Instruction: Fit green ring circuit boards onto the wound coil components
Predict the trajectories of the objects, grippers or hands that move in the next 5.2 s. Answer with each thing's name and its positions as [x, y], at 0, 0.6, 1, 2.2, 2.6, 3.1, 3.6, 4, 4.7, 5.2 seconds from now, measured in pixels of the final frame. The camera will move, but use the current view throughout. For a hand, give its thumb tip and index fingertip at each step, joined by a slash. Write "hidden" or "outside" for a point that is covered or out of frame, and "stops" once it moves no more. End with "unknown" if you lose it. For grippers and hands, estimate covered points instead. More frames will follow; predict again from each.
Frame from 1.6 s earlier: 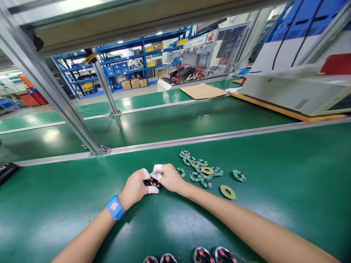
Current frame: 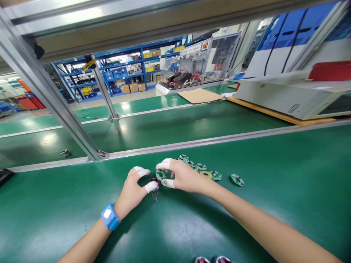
green ring circuit board: [161, 174] [156, 173] [154, 181] [154, 182] [155, 182] [154, 183] [155, 181] [154, 182] [156, 181] [157, 181]
left hand: [155, 182]/[153, 176] [154, 179]/[153, 178] [160, 191]/[151, 186] [159, 188]/[152, 188] [159, 188]/[152, 188] [159, 189]/[151, 190] [160, 188]/[153, 188] [160, 189]/[152, 187] [146, 190]/[153, 186] [151, 190]/[153, 194]
right hand: [163, 182]/[157, 173] [157, 179]/[155, 169] [156, 187]/[154, 179] [160, 186]/[156, 182] [156, 188]/[156, 187] [158, 187]/[161, 187] [158, 187]/[155, 185] [158, 188]/[152, 183] [156, 188]/[154, 183] [160, 187]/[153, 180]

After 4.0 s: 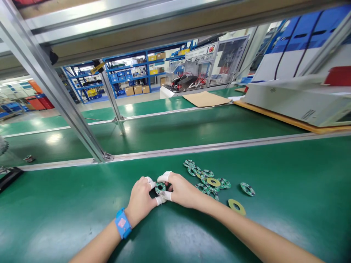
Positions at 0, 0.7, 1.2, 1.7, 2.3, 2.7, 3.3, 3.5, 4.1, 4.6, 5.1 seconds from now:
wound coil component: [161, 191] [163, 190] [165, 190] [163, 196] [159, 193] [129, 149] [76, 156] stops
green ring circuit board: [161, 188] [165, 189] [167, 188] [164, 197] [156, 195] [130, 147] [75, 154] stops
wound coil component: hidden hidden hidden hidden [175, 261] [166, 230] [163, 187] [165, 188] [164, 187] [164, 187] [167, 185]
left hand: [165, 195]/[157, 193] [151, 196]/[158, 191] [156, 196]/[158, 200] [152, 192]/[159, 192] [163, 188]/[162, 179] [135, 148]/[130, 143] [166, 186]/[165, 185] [167, 195]/[166, 186] [166, 193]/[164, 191] [166, 193]/[163, 192] [169, 188]/[165, 181]
right hand: [163, 194]/[158, 188] [161, 194]/[160, 188] [165, 193]/[158, 185] [177, 191]/[168, 191] outside [171, 236]/[169, 229] [171, 183]/[163, 181] [162, 183]/[161, 182] [166, 181]/[162, 185] [165, 180]/[162, 186] [188, 157]/[182, 156]

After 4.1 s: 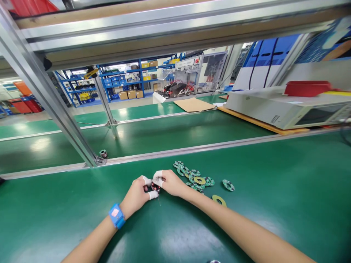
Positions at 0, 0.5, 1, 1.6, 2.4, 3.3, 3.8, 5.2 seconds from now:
green ring circuit board: hidden [178, 163] [178, 159] [174, 164] [152, 172] [157, 178] [158, 183] [161, 184]
green ring circuit board: hidden hidden hidden [175, 167] [156, 170] stops
left hand: [156, 193]/[155, 191] [157, 193]/[154, 192] [159, 188]/[156, 182] [160, 187]/[158, 179] [151, 171]/[152, 172] [160, 194]/[156, 189] [162, 192]/[155, 191] [152, 193]/[157, 181]
right hand: [157, 182]/[153, 185] [156, 181]/[153, 186] [177, 158]/[172, 157] [178, 168]/[168, 160] [161, 174]/[151, 163] [160, 185]/[158, 179] [162, 191]/[157, 182] [160, 193]/[155, 182]

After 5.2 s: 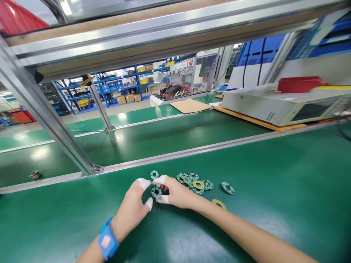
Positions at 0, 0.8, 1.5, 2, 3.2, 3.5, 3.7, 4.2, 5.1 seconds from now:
wound coil component: [156, 195] [159, 195] [120, 157] [52, 170] stops
green ring circuit board: [156, 192] [159, 191] [120, 154] [52, 168] stops
left hand: [150, 201]/[154, 188] [153, 201]/[156, 208] [125, 152]/[124, 153] [154, 190]/[153, 200] [152, 192]/[152, 193] [152, 191]/[152, 193] [151, 190]/[152, 193] [149, 190]/[150, 197] [151, 192]/[152, 187]
right hand: [158, 201]/[153, 189] [165, 198]/[154, 187] [197, 259]/[196, 262] [158, 206]/[155, 199] [154, 187]/[151, 190] [154, 191]/[151, 195] [156, 191]/[152, 195] [157, 191]/[153, 196] [156, 182]/[153, 173]

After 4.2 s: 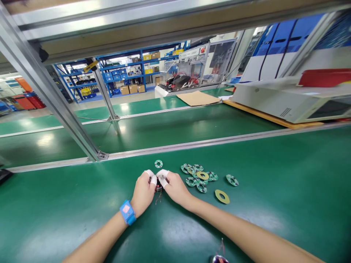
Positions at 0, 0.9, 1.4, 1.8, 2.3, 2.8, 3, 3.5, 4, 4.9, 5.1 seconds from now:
green ring circuit board: [159, 164] [161, 164] [160, 167] [163, 173] [159, 183] stops
left hand: [153, 177]/[154, 183] [155, 179]/[156, 175] [162, 195]/[159, 184] [164, 194]/[156, 187] [164, 190]/[155, 188] stops
right hand: [162, 178]/[157, 182] [160, 170]/[157, 162] [160, 170]/[160, 163] [162, 177]/[161, 172] [161, 188]/[156, 179] [163, 186]/[162, 183] [163, 186]/[162, 183] [163, 187]/[160, 181] [162, 188]/[162, 183] [161, 189]/[161, 187] [162, 191]/[157, 183]

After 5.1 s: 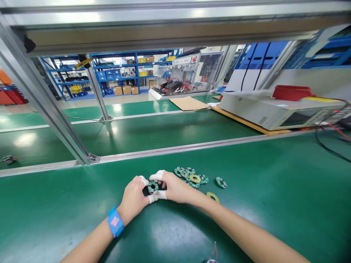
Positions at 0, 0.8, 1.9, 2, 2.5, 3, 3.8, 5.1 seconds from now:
left hand: [156, 195]/[149, 191] [154, 195]/[150, 191] [142, 190]/[150, 186] [143, 190]/[152, 187] [151, 198]/[151, 184] [157, 193]/[151, 194] [146, 195]/[154, 200] [156, 198]/[156, 181]
right hand: [156, 195]/[150, 187] [153, 193]/[151, 186] [155, 195]/[152, 187] [155, 194]/[152, 187] [155, 194]/[151, 186] [154, 194]/[152, 186] [156, 195]/[151, 187] [170, 253]/outside

